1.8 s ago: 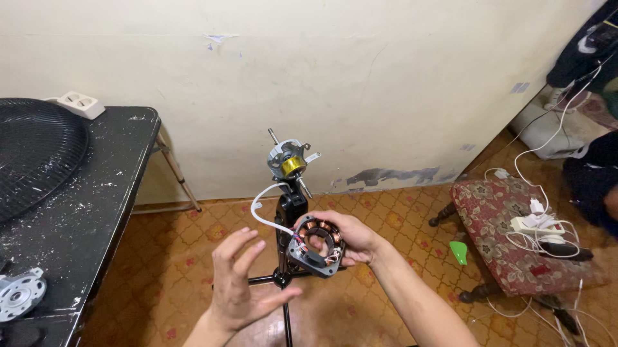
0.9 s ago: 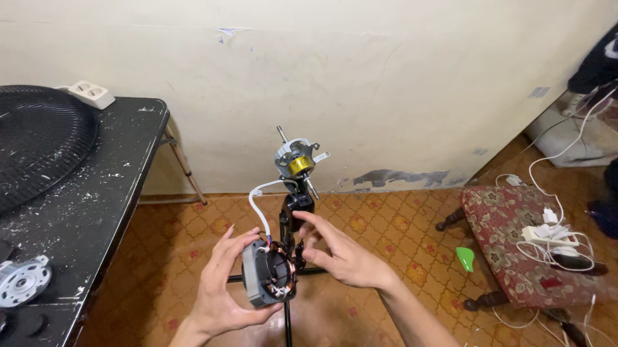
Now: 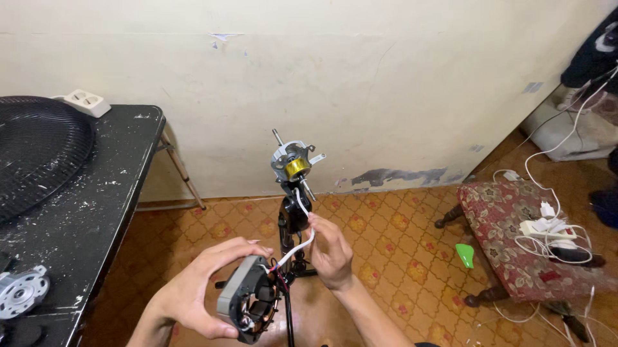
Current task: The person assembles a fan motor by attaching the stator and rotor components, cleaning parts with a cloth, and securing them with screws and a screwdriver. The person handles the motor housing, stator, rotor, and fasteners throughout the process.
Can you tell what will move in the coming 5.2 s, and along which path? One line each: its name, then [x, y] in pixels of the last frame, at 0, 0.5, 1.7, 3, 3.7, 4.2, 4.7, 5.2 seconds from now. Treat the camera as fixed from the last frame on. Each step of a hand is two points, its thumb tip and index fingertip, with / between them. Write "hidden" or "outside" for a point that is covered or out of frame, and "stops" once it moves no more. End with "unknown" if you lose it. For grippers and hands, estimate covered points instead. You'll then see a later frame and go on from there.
gray stator with copper coils: [250, 299] [250, 285] [375, 221] [301, 185] [298, 177] [339, 195] [337, 193] [353, 201]
silver motor housing with yellow rotor: [293, 162] [293, 162] [293, 162] [281, 155] [281, 155] [281, 158] [270, 160] [288, 170]
left hand: [234, 333]/[263, 250] [223, 315]/[265, 242] [296, 202]/[293, 188] [289, 202]/[257, 139] [266, 158]/[268, 134] [271, 149]/[281, 150] [261, 152]/[261, 145] [291, 229]/[279, 216]
right hand: [307, 231]/[313, 221] [305, 261]/[293, 226] [348, 240]/[392, 197] [308, 209]/[304, 167] [304, 198]/[294, 163] [317, 217]/[355, 181] [314, 211]/[352, 177] [334, 220]/[366, 181]

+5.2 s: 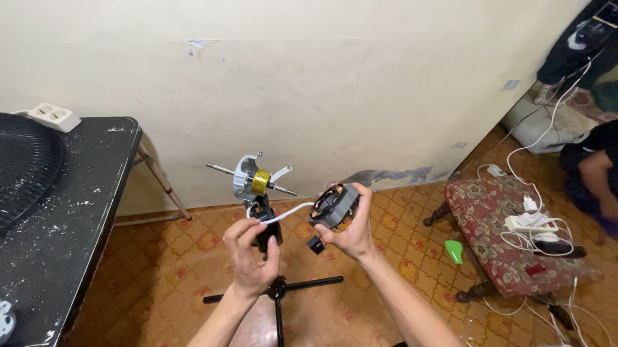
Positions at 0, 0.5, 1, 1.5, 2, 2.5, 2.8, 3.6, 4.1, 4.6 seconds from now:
gray stator with copper coils: [335, 206] [331, 213] [309, 244] [228, 317] [172, 316] [237, 276] [284, 275] [346, 231] [369, 212] [332, 215]
left hand: [273, 239]/[259, 226] [280, 251]/[272, 242] [305, 269]/[293, 240] [210, 335]/[224, 295] [156, 328]/[181, 293] [239, 272]/[247, 255] [281, 265]/[290, 255] [350, 250]/[336, 223] [293, 230]/[284, 219] [288, 246]/[280, 232]
right hand: [316, 227]/[348, 185] [344, 197]/[318, 211] [337, 227]/[289, 255] [299, 243]/[298, 250] [254, 242]/[238, 231] [304, 230]/[293, 217] [331, 229]/[326, 215] [362, 217]/[348, 219] [348, 229]/[384, 190] [326, 228]/[326, 219]

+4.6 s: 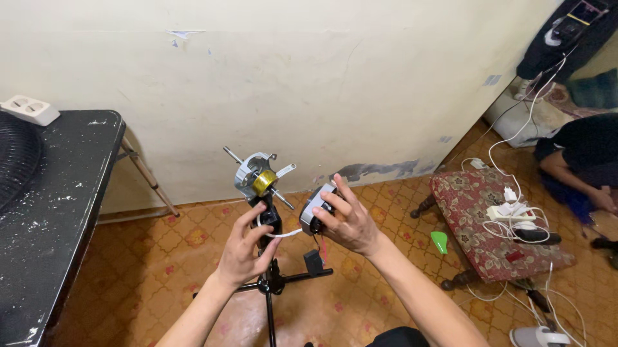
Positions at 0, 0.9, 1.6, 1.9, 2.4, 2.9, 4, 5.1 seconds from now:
gray stator with copper coils: [321, 209] [290, 209] [287, 199] [309, 196] [316, 201] [341, 194] [303, 201] [320, 210]
left hand: [277, 241]/[269, 226] [297, 227]/[279, 209] [285, 217]/[276, 201] [265, 224]/[247, 208] [267, 212]/[263, 206] [282, 217]/[278, 206] [233, 189]/[216, 161] [232, 187]/[241, 158]
right hand: [314, 222]/[314, 212] [322, 207]/[309, 171] [272, 224]/[306, 167] [297, 218]/[320, 168] [310, 221]/[322, 172] [349, 212]/[343, 162] [288, 226]/[314, 178] [323, 227]/[329, 181]

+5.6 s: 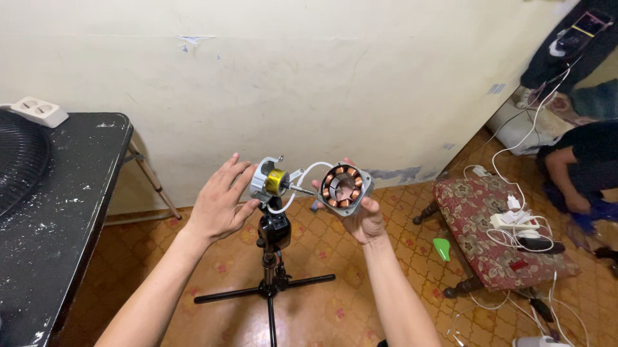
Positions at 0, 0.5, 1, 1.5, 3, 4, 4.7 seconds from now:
gray stator with copper coils: [345, 188] [355, 184] [336, 185] [328, 170] [292, 181] [274, 183] [275, 179]
silver motor housing with yellow rotor: [269, 180] [270, 178] [270, 178] [270, 178] [262, 185] [253, 185] [254, 177]
left hand: [258, 201]/[255, 167] [266, 219]/[262, 201] [302, 230]/[298, 203] [294, 224]/[284, 212] [257, 214]/[266, 161] [252, 215]/[263, 159] [268, 218]/[244, 168]
right hand: [363, 200]/[344, 162] [379, 192]/[347, 161] [353, 194]/[338, 158] [343, 176]/[329, 150] [289, 211]/[290, 158] [268, 215]/[272, 158] [262, 208]/[282, 155]

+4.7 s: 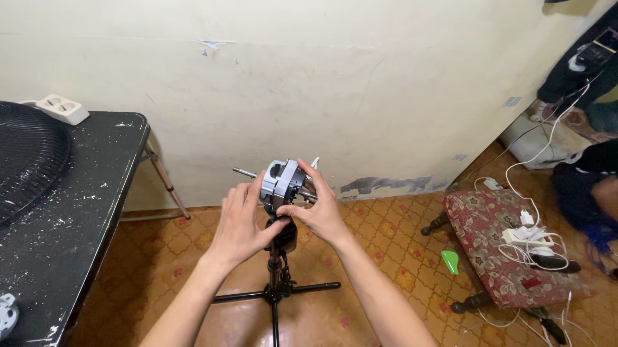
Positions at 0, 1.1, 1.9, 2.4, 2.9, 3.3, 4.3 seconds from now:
gray stator with copper coils: [291, 184] [272, 182] [269, 179] [265, 173] [266, 166] [251, 171] [251, 179]
silver motor housing with yellow rotor: [273, 181] [272, 170] [269, 167] [267, 159] [264, 152] [253, 155] [250, 164]
black fan stand with cross base: [277, 260] [277, 260] [277, 260] [277, 260] [273, 253] [265, 256] [264, 267]
left hand: [283, 222]/[261, 172] [264, 212]/[259, 162] [252, 176]/[262, 169] [244, 162]/[256, 157] [245, 156]/[255, 154] [228, 162]/[243, 158] [229, 175]/[238, 166]
right hand: [278, 212]/[298, 160] [292, 187]/[281, 164] [287, 181]/[277, 164] [310, 163]/[306, 148] [262, 241]/[261, 225] [250, 250]/[249, 231] [295, 212]/[292, 200]

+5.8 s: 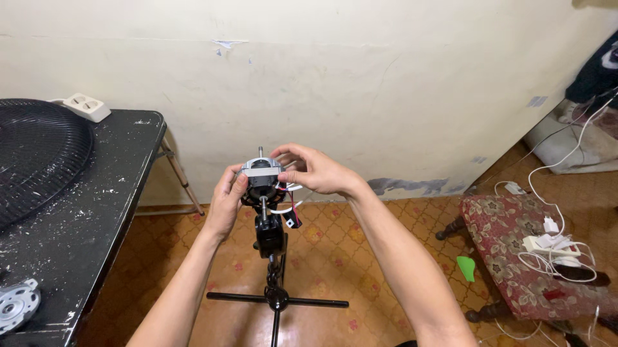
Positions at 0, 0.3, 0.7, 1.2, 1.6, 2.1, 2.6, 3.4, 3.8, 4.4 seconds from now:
gray stator with copper coils: [263, 180] [261, 183] [263, 191] [264, 180] [271, 153] [270, 143] [271, 149] [265, 163] [266, 171] [262, 169]
silver motor housing with yellow rotor: [262, 164] [260, 167] [261, 174] [263, 164] [270, 137] [271, 128] [269, 134] [263, 146] [264, 154] [260, 151]
black fan stand with cross base: [274, 263] [274, 263] [274, 263] [275, 258] [272, 238] [273, 220] [271, 226] [264, 242] stops
left hand: [243, 175]/[252, 168] [258, 209]/[244, 164] [269, 223]/[256, 183] [291, 236]/[262, 200] [289, 208]/[273, 189] [288, 191]/[276, 165] [285, 197]/[272, 183] [260, 178]/[248, 143] [264, 191]/[248, 145] [220, 181]/[209, 154]
right hand: [280, 178]/[272, 158] [282, 181]/[277, 162] [281, 192]/[268, 164] [280, 179]/[268, 159] [288, 152]/[276, 131] [283, 142]/[278, 121] [284, 146]/[278, 132] [281, 163]/[275, 139] [278, 176]/[271, 143] [296, 146]/[302, 130]

